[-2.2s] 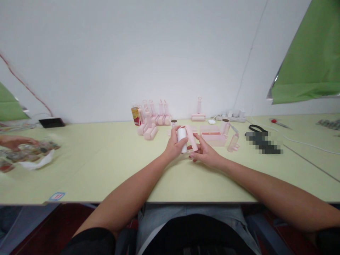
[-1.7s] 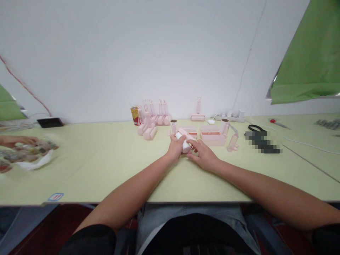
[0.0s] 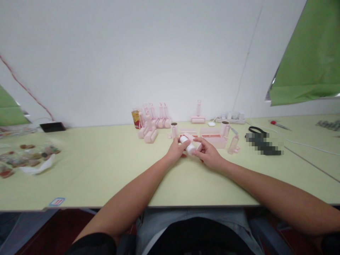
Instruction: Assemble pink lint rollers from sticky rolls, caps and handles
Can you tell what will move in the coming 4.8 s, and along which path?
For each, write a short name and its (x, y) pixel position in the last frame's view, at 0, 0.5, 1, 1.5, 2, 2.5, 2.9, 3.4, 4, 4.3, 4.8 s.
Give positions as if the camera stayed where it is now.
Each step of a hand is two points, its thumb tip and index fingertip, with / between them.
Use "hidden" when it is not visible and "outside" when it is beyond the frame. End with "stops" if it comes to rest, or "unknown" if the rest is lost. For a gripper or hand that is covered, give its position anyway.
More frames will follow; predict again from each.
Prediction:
pink roller frame: (193, 142) (196, 142) (195, 143) (196, 149) (197, 150) hidden hidden hidden hidden hidden (198, 153)
left hand: (190, 140)/(186, 140) (196, 151)/(190, 135) (196, 153)/(191, 139) (195, 149)/(190, 140) (191, 145)/(189, 143) (195, 151)/(189, 145) (196, 152)/(189, 145) (198, 151)/(191, 145) stops
right hand: (193, 153)/(193, 142) (195, 150)/(195, 140) (196, 151)/(193, 140) (196, 157)/(191, 143) (193, 154)/(193, 147) (197, 156)/(194, 148) (196, 158)/(193, 147) (198, 158)/(193, 147) (199, 157)/(194, 146) (198, 157)/(193, 146) (195, 159)/(197, 156)

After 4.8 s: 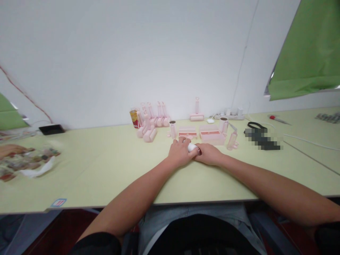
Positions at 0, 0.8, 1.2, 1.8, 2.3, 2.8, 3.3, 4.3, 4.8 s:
white sticky roll: (191, 147) (193, 148) (193, 149) (191, 151) (187, 142) (186, 140) (186, 138) (185, 136) (184, 135)
pink roller frame: (197, 150) (198, 151) (199, 151) (198, 152) (194, 139) (193, 138) (191, 137) stops
translucent pink roller cover: (213, 139) (213, 139) (213, 139) (213, 139) (213, 140) (206, 144) (204, 143) (205, 137) (204, 137)
left hand: (198, 150)/(191, 143) (199, 152)/(193, 143) (200, 153)/(193, 144) (193, 159)/(190, 148) (188, 151)/(186, 142) (188, 149)/(186, 142) (189, 146)/(186, 138) (186, 145)/(181, 135) (187, 144)/(182, 136)
right hand: (194, 157)/(196, 154) (194, 157)/(194, 148) (194, 158)/(194, 145) (197, 159)/(193, 148) (205, 140)/(201, 134) (205, 148)/(201, 137) (199, 148)/(198, 135) (201, 137)/(204, 128) (201, 138)/(203, 129)

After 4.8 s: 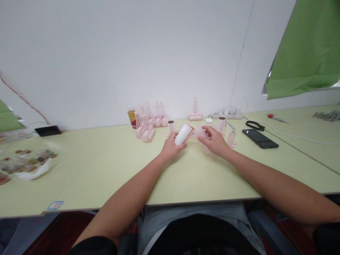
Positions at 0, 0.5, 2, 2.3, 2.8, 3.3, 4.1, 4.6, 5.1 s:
pink roller frame: (188, 136) (188, 136) (184, 135) (184, 135) (182, 134) stops
translucent pink roller cover: (202, 137) (202, 138) (202, 142) (202, 144) stops
left hand: (186, 144)/(181, 136) (185, 144)/(181, 135) (184, 139)/(178, 131) (184, 137)/(176, 129) (180, 133)/(171, 127) (178, 131)/(170, 127) (179, 133)/(172, 127) (179, 133)/(173, 128) (180, 134)/(174, 129)
right hand: (199, 137)/(201, 128) (198, 139)/(200, 129) (198, 140)/(199, 131) (197, 141)/(198, 133) (197, 141)/(197, 133) stops

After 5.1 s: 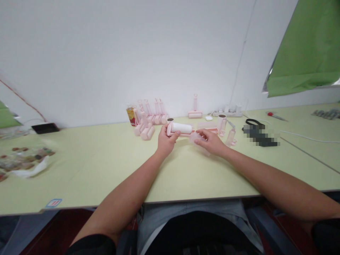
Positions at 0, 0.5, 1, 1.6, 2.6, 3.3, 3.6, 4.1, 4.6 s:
left hand: (179, 132)/(173, 127) (179, 132)/(173, 127) (179, 132)/(173, 128) (180, 132)/(174, 128) (182, 134)/(177, 129) (185, 137)/(180, 132) (184, 137)/(179, 131) (180, 131)/(174, 127) (180, 132)/(174, 128)

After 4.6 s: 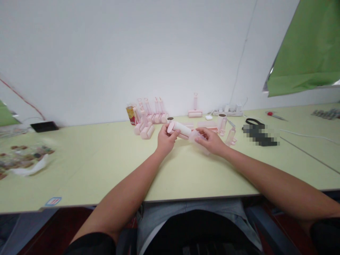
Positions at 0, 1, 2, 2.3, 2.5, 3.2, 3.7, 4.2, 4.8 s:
white sticky roll: (182, 129) (190, 139) (192, 142) (193, 142) (193, 143) (194, 144) (194, 146) (195, 143) (181, 137)
pink roller frame: (181, 135) (185, 143) (187, 146) (188, 146) (188, 146) (189, 147) (189, 148) (189, 144) (177, 139)
translucent pink roller cover: (200, 142) (200, 139) (201, 138) (200, 138) (199, 138) (198, 139) (195, 146) (196, 143) (181, 137)
left hand: (179, 131)/(174, 127) (187, 138)/(184, 133) (190, 140)/(189, 133) (190, 140)/(189, 133) (191, 141)/(190, 133) (191, 140)/(188, 133) (192, 137)/(185, 136) (191, 136)/(194, 138) (179, 128)/(183, 133)
right hand: (196, 140)/(195, 131) (198, 136)/(198, 127) (200, 134)/(199, 124) (199, 134)/(199, 124) (198, 135)/(198, 126) (197, 136)/(197, 126) (193, 137)/(192, 131) (197, 132)/(190, 133) (225, 124)/(229, 121)

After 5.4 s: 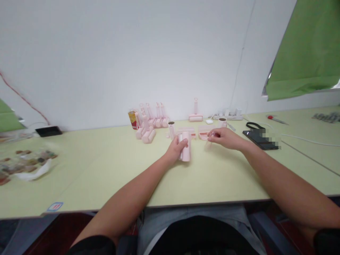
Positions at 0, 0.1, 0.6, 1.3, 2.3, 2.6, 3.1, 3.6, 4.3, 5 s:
white sticky roll: (185, 147) (186, 149) (186, 150) (182, 146) (182, 148) (182, 148) (183, 148) (183, 148) (183, 148) (177, 145)
pink roller frame: (181, 147) (190, 149) (190, 150) (187, 147) (187, 149) (187, 149) (188, 150) (188, 149) (187, 148) (181, 146)
translucent pink roller cover: (185, 147) (186, 149) (186, 150) (182, 146) (181, 147) (181, 147) (182, 147) (182, 147) (182, 147) (176, 145)
translucent pink handle: (209, 141) (203, 144) (198, 148) (195, 148) (197, 150) (197, 150) (196, 151) (196, 151) (196, 150) (193, 146)
left hand: (187, 139)/(186, 141) (189, 142)/(187, 141) (191, 144)/(188, 140) (185, 139)/(184, 138) (188, 147)/(183, 136) (188, 147)/(183, 136) (189, 148)/(183, 137) (190, 148)/(184, 137) (189, 147)/(183, 136) (182, 143)/(176, 136)
right hand: (208, 139)/(210, 141) (203, 142)/(204, 142) (196, 153)/(198, 154) (195, 153)/(191, 148) (195, 154)/(191, 149) (194, 154)/(192, 151) (194, 155)/(190, 148) (194, 155)/(190, 151) (194, 155)/(190, 151) (196, 148)/(193, 144)

